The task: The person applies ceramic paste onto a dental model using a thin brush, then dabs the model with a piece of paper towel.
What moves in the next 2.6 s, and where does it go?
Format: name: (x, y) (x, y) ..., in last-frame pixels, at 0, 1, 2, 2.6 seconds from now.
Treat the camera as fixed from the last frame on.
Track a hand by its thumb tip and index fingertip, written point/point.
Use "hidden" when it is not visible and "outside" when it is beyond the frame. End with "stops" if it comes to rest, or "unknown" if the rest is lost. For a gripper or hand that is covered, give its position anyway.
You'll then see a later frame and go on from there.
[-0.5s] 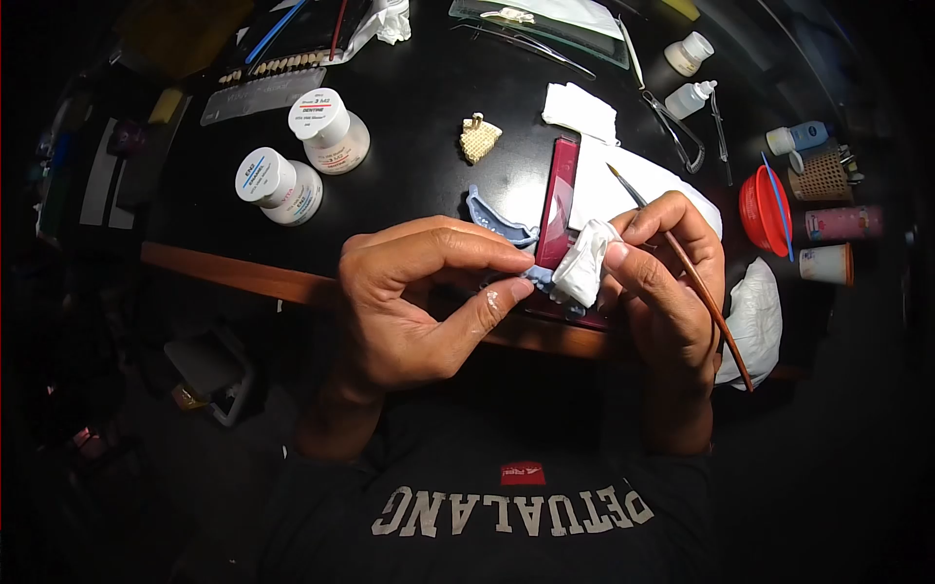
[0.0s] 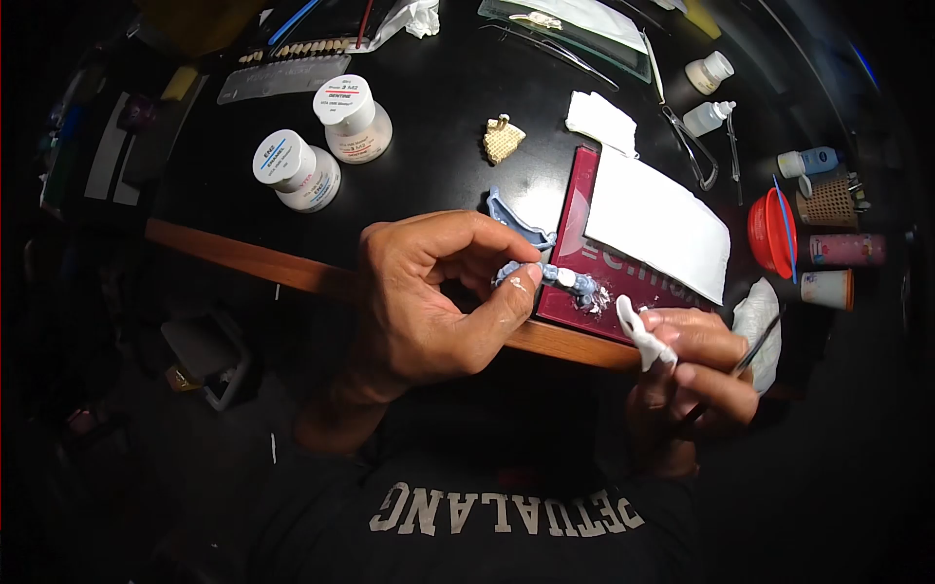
blue dental model with white ceramic teeth: (557, 277) (543, 275) (647, 202) (647, 207)
thin brush with brown handle: (742, 364) (619, 377) (819, 352) (793, 252)
small crumpled piece of paper towel: (643, 334) (554, 308) (716, 269) (716, 269)
left hand: (527, 274)/(529, 263) (525, 270)/(525, 265) (637, 181)/(636, 166) (639, 188)/(642, 182)
right hand: (649, 349)/(687, 364) (571, 343)/(593, 374) (827, 322)/(830, 302) (792, 238)/(793, 198)

